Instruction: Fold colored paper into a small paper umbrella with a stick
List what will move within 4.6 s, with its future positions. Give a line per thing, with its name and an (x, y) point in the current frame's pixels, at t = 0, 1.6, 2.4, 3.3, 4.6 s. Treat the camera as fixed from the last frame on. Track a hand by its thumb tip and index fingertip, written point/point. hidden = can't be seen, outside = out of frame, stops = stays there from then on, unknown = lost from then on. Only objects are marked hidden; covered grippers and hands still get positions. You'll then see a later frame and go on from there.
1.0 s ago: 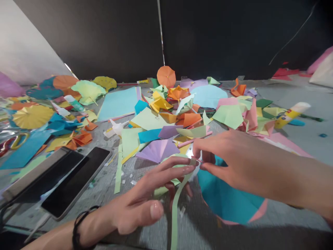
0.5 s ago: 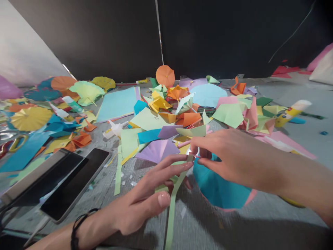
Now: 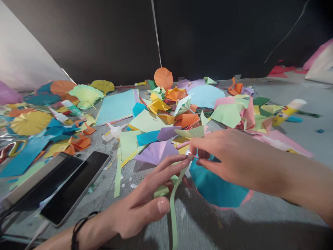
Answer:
blue and pink paper umbrella with stick: (219, 179) (221, 174) (219, 173) (222, 175) (220, 158)
light green paper strip: (172, 199) (172, 187) (176, 191) (186, 177) (195, 165)
right hand: (200, 156)/(202, 162) (197, 150)/(194, 156) (202, 153)/(192, 151) (202, 149)/(193, 155) (207, 207)/(186, 202)

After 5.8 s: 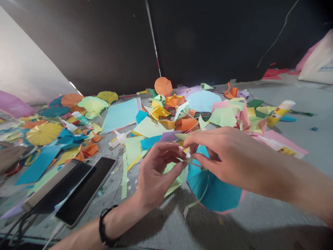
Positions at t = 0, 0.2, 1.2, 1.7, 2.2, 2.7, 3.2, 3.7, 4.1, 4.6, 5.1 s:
blue and pink paper umbrella with stick: (214, 181) (215, 181) (217, 182) (217, 179) (220, 179) (220, 181) (219, 181) (215, 187) (214, 189) (214, 187) (217, 187)
light green paper strip: (205, 189) (205, 185) (213, 190) (219, 186) (233, 178) (191, 149) (183, 142) (179, 148) (177, 151) (178, 159) (181, 159)
left hand: (187, 163)/(180, 151) (185, 162)/(178, 150) (183, 166)/(180, 151) (179, 164)/(179, 151) (177, 164)/(178, 150) (178, 164)/(178, 150) (177, 163)/(177, 150) (173, 161)/(173, 150) (171, 156)/(170, 149) (171, 161)/(174, 150) (172, 175)/(181, 156)
right hand: (198, 154)/(189, 154) (197, 156)/(188, 154) (193, 160)/(184, 158) (199, 157)/(185, 154) (208, 142)/(199, 136) (204, 138)/(195, 141) (198, 156)/(185, 152) (195, 168)/(182, 163) (192, 167)/(186, 166) (193, 165)/(185, 166) (197, 159)/(184, 159)

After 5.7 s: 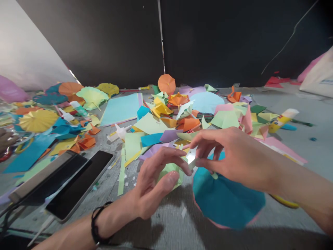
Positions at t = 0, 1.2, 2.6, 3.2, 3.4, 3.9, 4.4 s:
blue and pink paper umbrella with stick: (227, 193) (228, 188) (230, 187) (226, 182) (225, 181) (230, 177) (227, 174)
left hand: (177, 175)/(188, 157) (178, 175)/(188, 159) (175, 175)/(186, 158) (175, 180)/(188, 162) (175, 180)/(188, 164) (176, 189)/(189, 172) (178, 189)/(192, 173)
right hand: (197, 160)/(190, 153) (197, 157)/(193, 151) (200, 155)/(196, 153) (196, 149)/(197, 150) (196, 149)/(196, 148) (197, 155)/(202, 148) (196, 156)/(197, 147)

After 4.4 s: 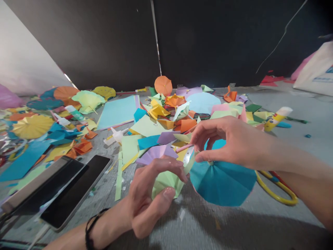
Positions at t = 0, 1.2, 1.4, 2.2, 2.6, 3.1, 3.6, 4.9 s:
blue and pink paper umbrella with stick: (222, 175) (222, 186) (221, 185) (222, 187) (222, 188) (221, 190) (219, 188) (223, 188)
left hand: (173, 192)/(187, 175) (173, 196)/(187, 175) (172, 194)/(185, 172) (165, 189)/(178, 168) (164, 189)/(178, 167) (165, 202)/(178, 169) (164, 201)/(178, 167) (170, 217)/(184, 174)
right hand: (191, 157)/(193, 148) (196, 154)/(185, 145) (196, 154)/(186, 144) (195, 155)/(194, 147) (194, 156)/(196, 146) (190, 161)/(197, 147) (190, 158)/(189, 146) (193, 165)/(199, 145)

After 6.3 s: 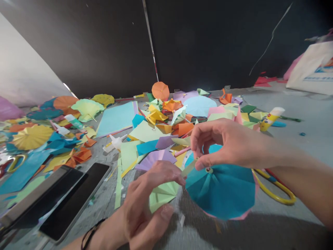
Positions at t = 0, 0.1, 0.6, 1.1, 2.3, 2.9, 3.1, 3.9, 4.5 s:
light green paper strip: (188, 169) (188, 169) (189, 170) (186, 180) (186, 177) (188, 196) (187, 193) (190, 197) (193, 198)
left hand: (170, 217)/(185, 180) (170, 218)/(185, 181) (176, 207)/(191, 179) (172, 192)/(181, 169) (174, 198)/(182, 166) (177, 211)/(192, 177) (175, 211)/(191, 177) (176, 213)/(192, 178) (179, 217)/(196, 179)
right hand: (191, 170)/(197, 155) (191, 171)/(198, 156) (189, 167)/(193, 155) (196, 165)/(190, 159) (193, 161)/(188, 158) (192, 161)/(188, 159) (194, 161)/(185, 158) (195, 162)/(188, 160) (195, 162)/(192, 160)

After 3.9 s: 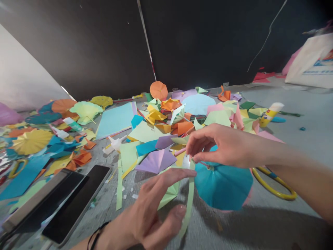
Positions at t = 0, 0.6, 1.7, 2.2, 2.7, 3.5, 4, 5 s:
blue and pink paper umbrella with stick: (223, 181) (223, 177) (225, 175) (215, 166) (222, 173) (217, 169) (216, 169) (212, 165)
light green paper strip: (190, 196) (193, 197) (199, 199) (197, 191) (204, 195) (207, 194) stops
left hand: (177, 212)/(192, 177) (180, 216)/(196, 179) (185, 220)/(199, 182) (186, 215)/(198, 180) (187, 223)/(201, 181) (195, 233)/(207, 189) (197, 242)/(210, 191) (193, 249)/(206, 198)
right hand: (194, 161)/(188, 159) (195, 161)/(191, 159) (195, 167)/(191, 161) (194, 164)/(189, 164) (194, 168)/(194, 167) (194, 162)/(189, 163) (194, 166)/(194, 164) (192, 164)/(194, 163)

